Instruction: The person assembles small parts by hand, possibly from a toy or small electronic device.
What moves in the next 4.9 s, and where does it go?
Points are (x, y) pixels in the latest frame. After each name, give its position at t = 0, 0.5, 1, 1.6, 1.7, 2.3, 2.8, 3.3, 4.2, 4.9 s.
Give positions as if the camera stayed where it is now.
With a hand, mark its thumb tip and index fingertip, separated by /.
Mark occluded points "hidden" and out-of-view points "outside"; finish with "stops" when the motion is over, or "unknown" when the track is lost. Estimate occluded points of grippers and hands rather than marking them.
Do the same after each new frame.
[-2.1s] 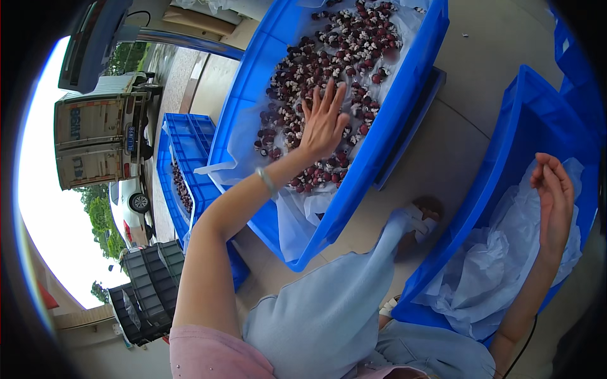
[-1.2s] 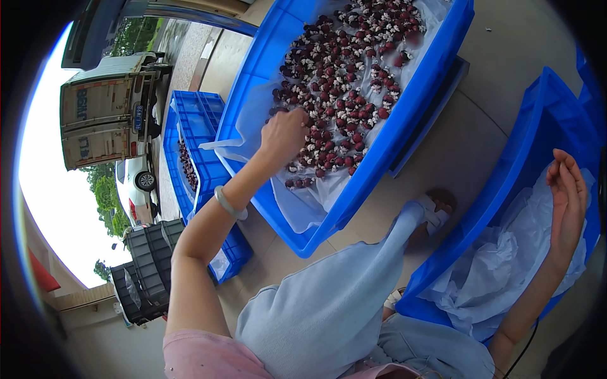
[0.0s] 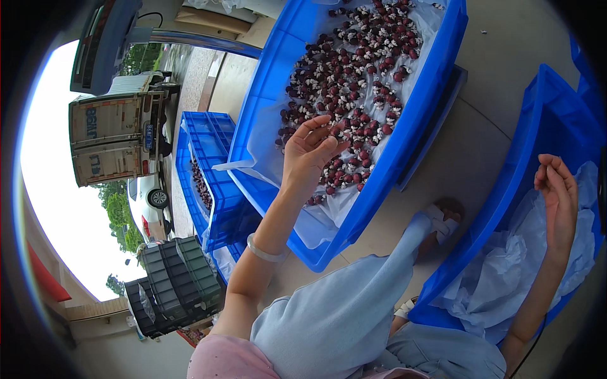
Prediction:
small maroon and white toy figurine: (335, 132) (328, 139) (326, 138) (413, 175) (421, 191) (438, 298) (416, 327) (434, 321) (403, 277) (431, 309)
left hand: (333, 137)/(328, 118) (338, 140)/(326, 121) (331, 144)/(320, 123) (416, 189)/(401, 139) (421, 203)/(410, 154) (429, 295)/(441, 280) (413, 326)/(431, 313) (430, 321)/(447, 311) (397, 276)/(405, 267) (424, 305)/(430, 302)
right hand: (552, 169)/(541, 159) (550, 167)/(540, 158) (548, 166)/(538, 154) (450, 199)/(448, 177) (439, 208)/(440, 184) (443, 295)/(440, 289) (418, 331)/(411, 327) (438, 324)/(432, 316) (406, 280)/(408, 272) (436, 312)/(440, 306)

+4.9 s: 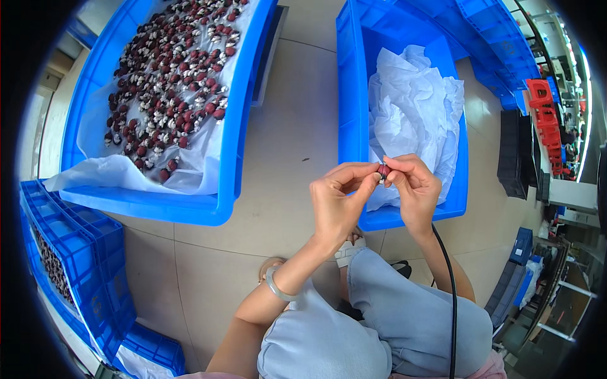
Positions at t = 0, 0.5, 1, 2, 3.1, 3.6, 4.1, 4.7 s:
small maroon and white toy figurine: (383, 172) (393, 181) (390, 181) (388, 176) (384, 181) (381, 180) (318, 225) (243, 255)
left hand: (373, 176)/(376, 166) (383, 183)/(386, 177) (378, 180)/(383, 175) (381, 181)/(380, 165) (378, 182)/(379, 176) (376, 183)/(376, 178) (310, 226)/(310, 213) (240, 261)/(236, 241)
right hand: (390, 171)/(387, 160) (399, 178)/(395, 173) (398, 178)/(391, 172) (390, 179)/(390, 168) (385, 187)/(386, 174) (383, 186)/(384, 173) (323, 225)/(312, 216) (321, 277)/(290, 262)

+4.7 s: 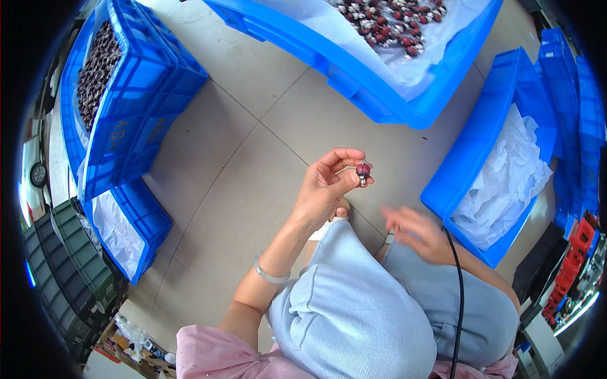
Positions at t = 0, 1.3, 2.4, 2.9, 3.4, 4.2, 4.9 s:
small maroon and white toy figurine: (363, 172) (342, 133) (338, 140) (343, 144) (344, 145) (345, 146) (334, 149)
small maroon and white toy figurine: hidden outside (374, 158) (372, 155) (369, 155) (371, 153) (384, 158)
left hand: (361, 175)/(362, 157) (337, 138)/(339, 118) (336, 143)/(340, 126) (343, 148)/(347, 133) (342, 149)/(347, 134) (344, 149)/(349, 135) (330, 155)/(334, 140)
right hand: (398, 239)/(385, 209) (384, 2)/outside (381, 148)/(361, 148) (372, 165)/(367, 148) (372, 165)/(365, 146) (376, 145)/(360, 159) (395, 156)/(377, 145)

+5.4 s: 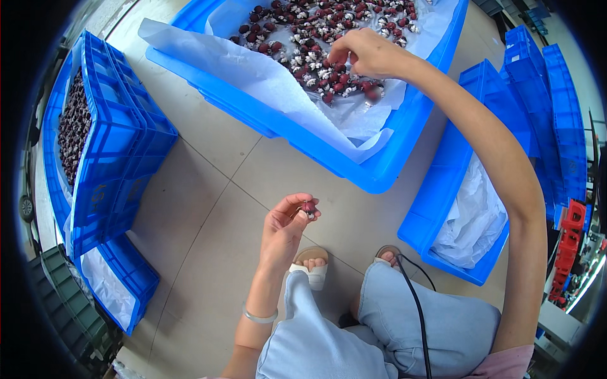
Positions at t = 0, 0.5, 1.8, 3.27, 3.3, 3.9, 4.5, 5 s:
small maroon and white toy figurine: hidden (333, 78) (336, 229) (339, 227) (339, 226) (338, 226) (338, 227) (334, 269)
right hand: (352, 59)/(334, 54) (338, 84)/(335, 68) (339, 236)/(322, 224) (340, 232)/(332, 221) (340, 232)/(331, 222) (340, 229)/(330, 225) (340, 229)/(332, 225) (340, 272)/(329, 266)

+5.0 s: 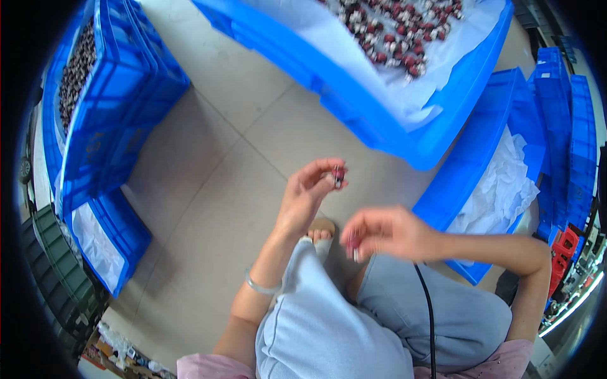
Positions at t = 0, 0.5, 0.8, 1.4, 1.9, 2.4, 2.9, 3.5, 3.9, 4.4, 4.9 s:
small maroon and white toy figurine: (339, 175) (337, 178) (337, 179) (329, 182) (310, 185) (319, 191) (314, 195) (305, 189) (237, 43) (278, 155) (303, 152)
small maroon and white toy figurine: hidden hidden hidden (360, 1) (356, 212) (345, 191) (343, 186) (331, 178) hidden hidden hidden
small maroon and white toy figurine: hidden hidden hidden hidden hidden hidden hidden hidden hidden (354, 30) (374, 120)
left hand: (336, 179)/(342, 162) (333, 181)/(341, 167) (332, 183)/(340, 169) (323, 188)/(332, 171) (322, 189)/(332, 173) (340, 187)/(342, 177) (342, 190)/(346, 178) (328, 182)/(336, 172) (295, 1)/outside (307, 129)/(309, 116) (362, 142)/(344, 86)
right hand: (359, 249)/(348, 241) (430, 10)/outside (298, 27)/(285, 35) (366, 0)/outside (366, 236)/(354, 208) (345, 210)/(343, 187) (351, 204)/(358, 175) (418, 143)/(423, 118) (400, 20)/(393, 12) (354, 34)/(358, 25) (384, 123)/(372, 137)

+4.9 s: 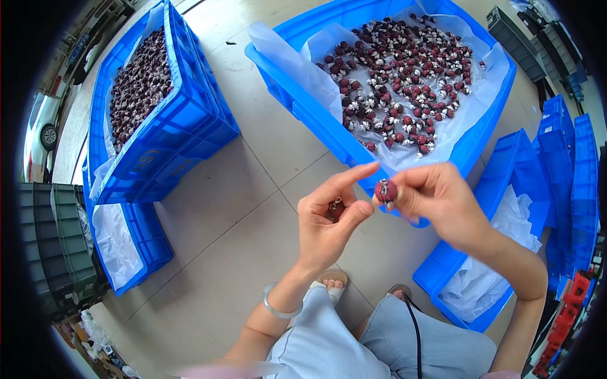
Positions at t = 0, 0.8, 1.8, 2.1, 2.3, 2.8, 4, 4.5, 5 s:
small maroon and white toy figurine: (336, 208) hidden hidden hidden hidden hidden hidden hidden (332, 236)
small maroon and white toy figurine: (385, 191) (356, 214) (350, 247) (354, 247) (355, 246) (355, 248) (357, 246) (360, 249) (351, 241)
left hand: (376, 205)/(368, 165) (350, 212)/(362, 210) (351, 241)/(351, 252) (353, 242)/(356, 251) (355, 239)/(359, 250) (355, 242)/(357, 252) (359, 242)/(359, 252) (360, 245)/(364, 252) (352, 249)/(359, 242)
right hand: (392, 194)/(383, 202) (357, 217)/(352, 231) (368, 245)/(367, 233) (358, 255)/(357, 241) (358, 253)/(358, 240) (358, 254)/(358, 242) (361, 252)/(359, 239) (364, 253)/(361, 242) (415, 230)/(427, 203)

